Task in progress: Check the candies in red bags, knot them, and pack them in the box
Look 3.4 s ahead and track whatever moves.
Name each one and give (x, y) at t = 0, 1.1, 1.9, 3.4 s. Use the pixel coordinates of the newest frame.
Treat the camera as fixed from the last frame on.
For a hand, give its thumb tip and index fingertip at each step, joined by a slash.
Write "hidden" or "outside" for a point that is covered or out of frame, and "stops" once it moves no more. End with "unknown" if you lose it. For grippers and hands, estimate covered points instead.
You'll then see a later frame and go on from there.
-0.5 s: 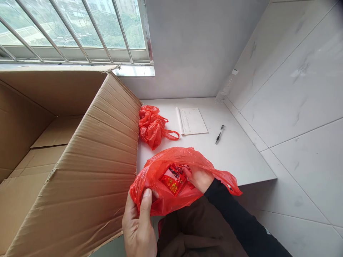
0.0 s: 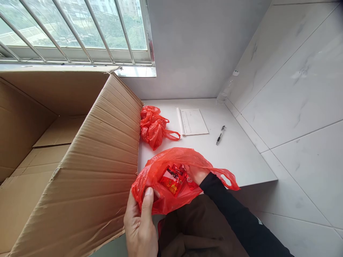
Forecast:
right hand: (184, 159)/(181, 163) (178, 169)/(178, 172) (177, 173)/(176, 174) (184, 168)/(180, 166)

